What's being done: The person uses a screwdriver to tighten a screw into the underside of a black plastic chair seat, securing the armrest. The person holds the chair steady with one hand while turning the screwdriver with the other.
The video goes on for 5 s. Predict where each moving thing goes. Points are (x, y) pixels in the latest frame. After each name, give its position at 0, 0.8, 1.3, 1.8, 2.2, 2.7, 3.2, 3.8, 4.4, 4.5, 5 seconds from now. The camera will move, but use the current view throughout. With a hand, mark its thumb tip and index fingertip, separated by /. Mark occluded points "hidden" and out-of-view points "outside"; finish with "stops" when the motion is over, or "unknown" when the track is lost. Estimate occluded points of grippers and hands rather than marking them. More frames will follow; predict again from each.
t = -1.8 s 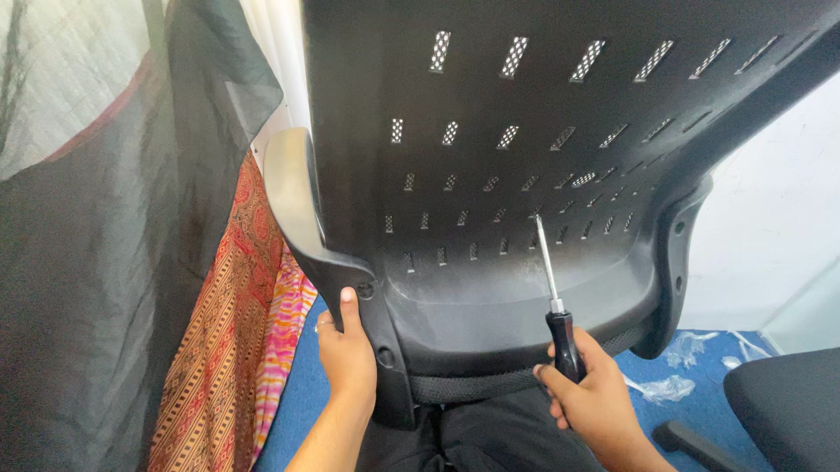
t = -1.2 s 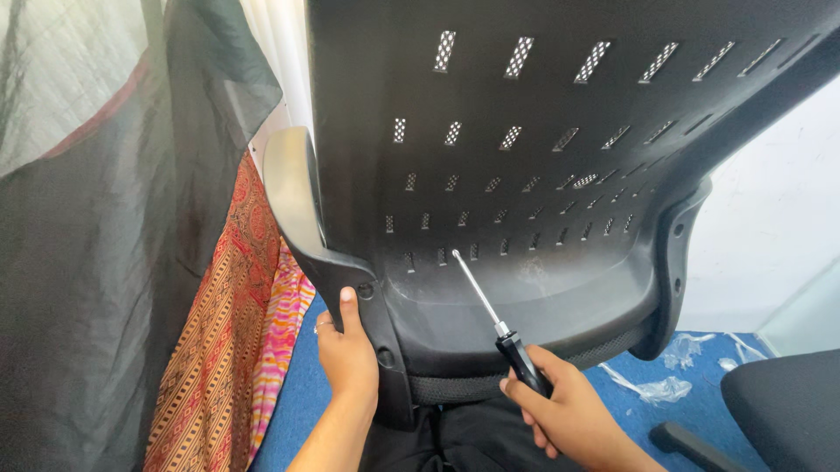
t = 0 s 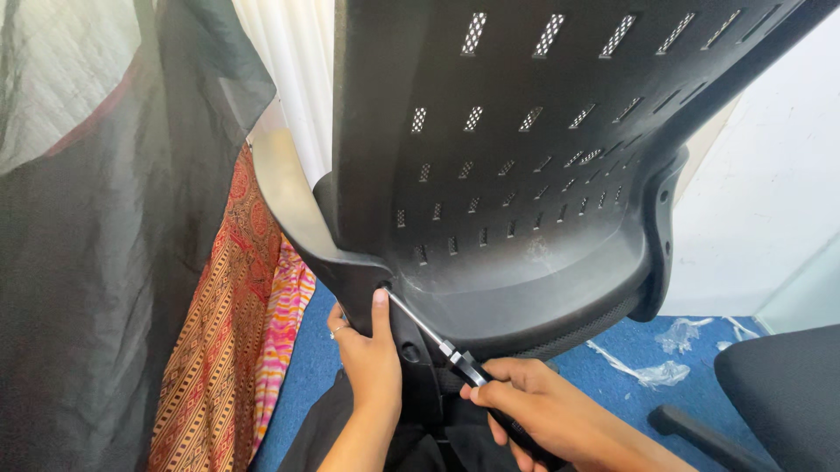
black-handled screwdriver: (465, 364) (448, 365) (438, 375) (440, 368) (445, 363) (449, 351) (457, 339) (463, 343) (480, 350) stops
black office chair: (487, 207) (487, 209) (487, 209) (487, 205) (487, 206) (487, 204) (482, 204) (466, 206) (431, 215) (443, 215) (445, 215)
left hand: (379, 293)/(345, 297) (380, 300)/(351, 300) (377, 301)/(346, 306) (379, 295)/(350, 301) (377, 297)/(345, 303) (375, 260)/(334, 191) (381, 278)/(347, 221) (393, 280)/(338, 216) (356, 271)/(265, 238) (361, 283)/(282, 269) (386, 292)/(356, 298)
right hand: (473, 391)/(477, 411) (459, 394)/(445, 407) (438, 405)/(444, 427) (437, 398)/(440, 420) (447, 384)/(447, 414) (476, 371)/(468, 410) (476, 362)/(475, 389) (480, 371)/(480, 377) (515, 384)/(500, 374) (520, 380)/(502, 364) (505, 376)/(506, 387)

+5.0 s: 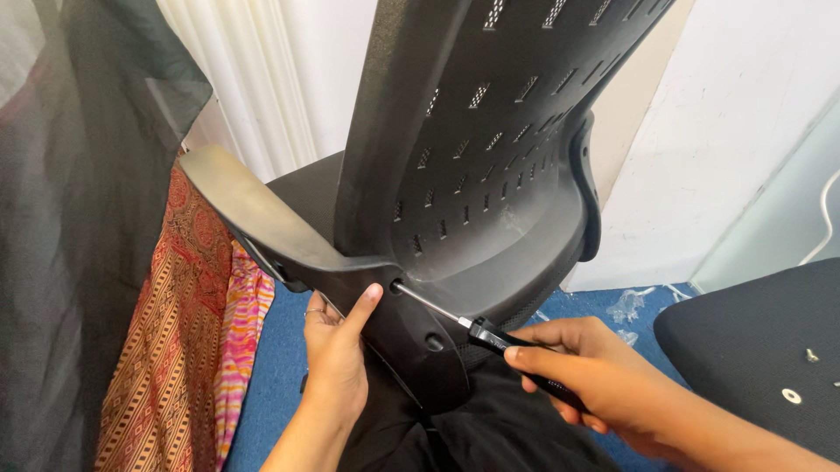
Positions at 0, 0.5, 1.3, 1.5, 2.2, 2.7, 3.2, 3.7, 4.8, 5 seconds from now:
black-handled screwdriver: (482, 330) (484, 328) (479, 327) (479, 321) (473, 322) (473, 314) (474, 324) (471, 322) (478, 304) (481, 306)
left hand: (374, 290)/(342, 301) (382, 301)/(317, 316) (431, 294)/(448, 296) (426, 289)/(447, 289) (419, 290)/(444, 284) (417, 287)/(444, 278) (419, 287)/(452, 283) (414, 288)/(444, 280) (419, 286)/(450, 278) (431, 281)/(456, 276)
right hand: (512, 353)/(510, 364) (512, 367)/(510, 322) (566, 340)/(576, 395) (560, 339)/(569, 382) (551, 394)/(541, 331) (565, 368)/(575, 346) (565, 407)/(554, 341) (575, 381)/(582, 350) (575, 356)/(586, 306) (573, 358)/(560, 330)

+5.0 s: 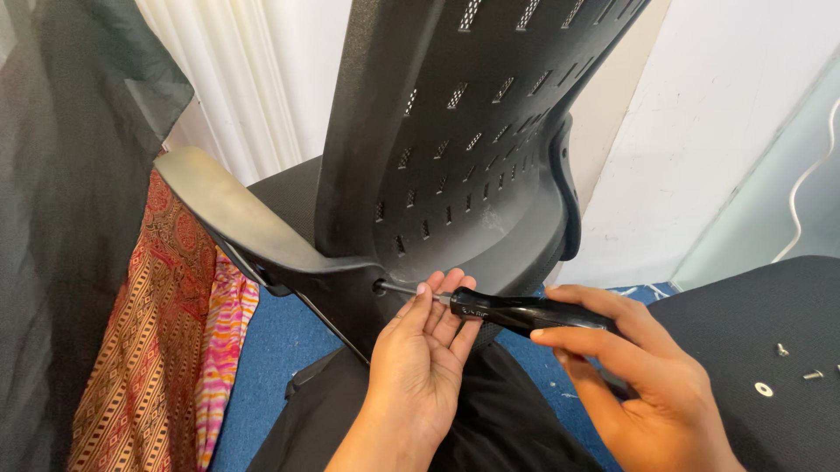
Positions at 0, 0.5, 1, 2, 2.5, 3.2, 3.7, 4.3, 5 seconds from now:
black-handled screwdriver: (466, 303) (464, 316) (546, 372) (541, 346) (538, 335) (538, 342) (551, 358) (568, 347) (482, 320)
left hand: (417, 281)/(442, 276) (415, 289)/(439, 277) (490, 353)/(494, 356) (474, 366)/(491, 377) (469, 362)/(485, 370) (463, 357)/(481, 366) (473, 352)/(490, 359) (498, 286)/(513, 290) (415, 283)/(426, 292)
right hand: (557, 352)/(543, 325) (547, 367)/(558, 332) (564, 403)/(564, 385) (563, 371)/(552, 358) (560, 366)/(545, 324) (552, 361)/(557, 358) (595, 389)/(549, 334) (595, 375)/(575, 374) (577, 355)/(565, 323)

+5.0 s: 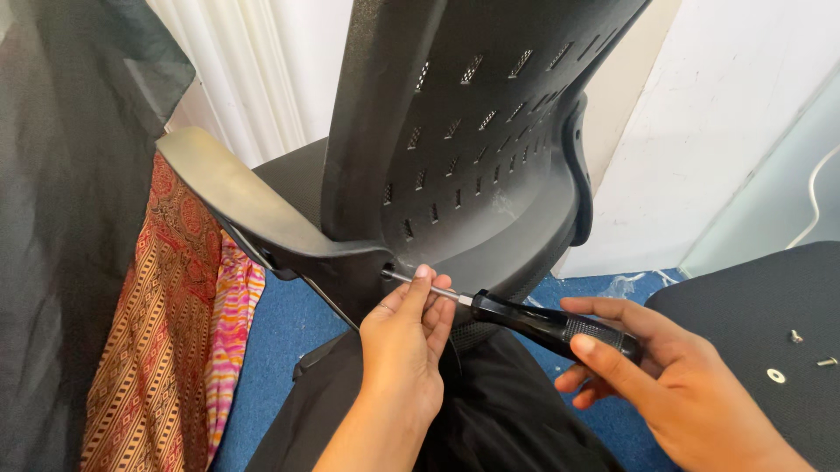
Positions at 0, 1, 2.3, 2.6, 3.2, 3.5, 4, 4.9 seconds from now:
black-handled screwdriver: (487, 307) (473, 312) (468, 274) (468, 269) (462, 288) (458, 283) (467, 276) (466, 287)
left hand: (419, 270)/(430, 279) (416, 274)/(436, 272) (407, 258)/(427, 252) (407, 250)/(427, 240) (401, 261)/(425, 245) (400, 259)/(424, 243) (414, 254)/(436, 241) (410, 255)/(433, 239)
right hand: (583, 343)/(571, 311) (546, 379)/(543, 324) (547, 309)/(549, 245) (579, 269)/(579, 271) (563, 342)/(536, 287) (567, 308)/(581, 277) (569, 312)/(562, 259) (542, 325)/(541, 269)

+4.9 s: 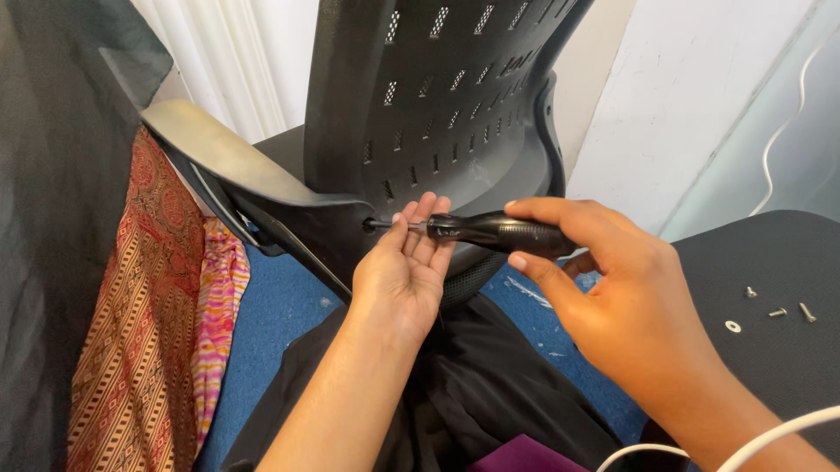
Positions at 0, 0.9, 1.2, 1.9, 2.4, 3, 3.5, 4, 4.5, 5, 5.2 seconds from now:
black-handled screwdriver: (444, 227) (437, 219) (432, 217) (437, 220) (441, 225) (439, 227) (441, 230) (438, 230) (438, 233) (436, 243) (437, 244)
left hand: (393, 220)/(415, 205) (388, 215)/(413, 208) (382, 211)/(411, 206) (386, 214)/(413, 207) (383, 220)/(402, 211) (380, 221)/(409, 210) (379, 224)/(409, 212) (378, 227)/(398, 214) (378, 221)/(404, 206) (376, 224)/(402, 209) (376, 228)/(400, 212)
right hand: (515, 257)/(513, 205) (512, 238)/(517, 184) (512, 226)/(522, 156) (527, 235)/(532, 182) (527, 218)/(550, 193) (526, 263)/(515, 222) (530, 241)/(534, 228) (529, 274)/(506, 210) (508, 265)/(512, 215) (505, 297)/(499, 221) (505, 282)/(531, 259)

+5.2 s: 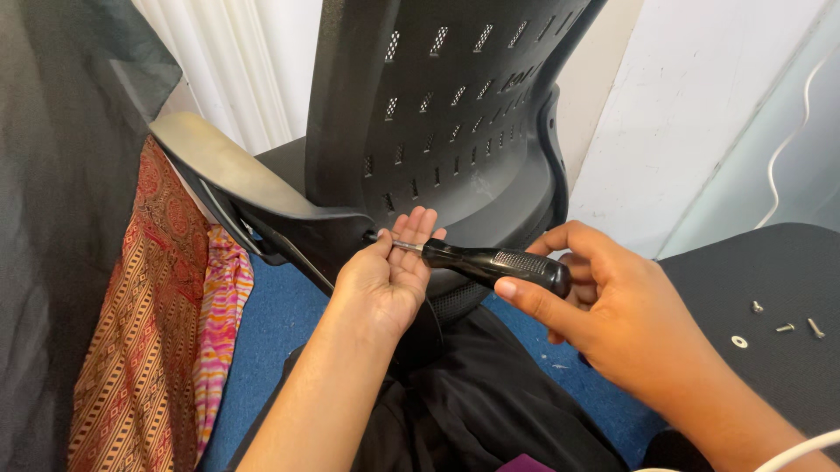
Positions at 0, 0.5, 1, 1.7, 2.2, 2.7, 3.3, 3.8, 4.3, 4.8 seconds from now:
black-handled screwdriver: (440, 254) (446, 239) (450, 245) (454, 253) (456, 261) (458, 253) (463, 243) stops
left hand: (379, 236)/(404, 221) (395, 226)/(414, 220) (395, 229)/(416, 221) (395, 233)/(416, 221) (393, 233)/(422, 219) (400, 234)/(428, 228) (418, 232)/(447, 238) (414, 231)/(444, 230) (413, 233)/(445, 227) (410, 230)/(441, 224)
right hand: (508, 294)/(535, 270) (534, 273)/(511, 229) (536, 252)/(539, 254) (541, 277)/(557, 243) (526, 302)/(539, 259) (522, 280)/(551, 247) (542, 278)/(544, 223) (556, 240)/(558, 228) (565, 282)/(566, 248) (568, 244)/(571, 226)

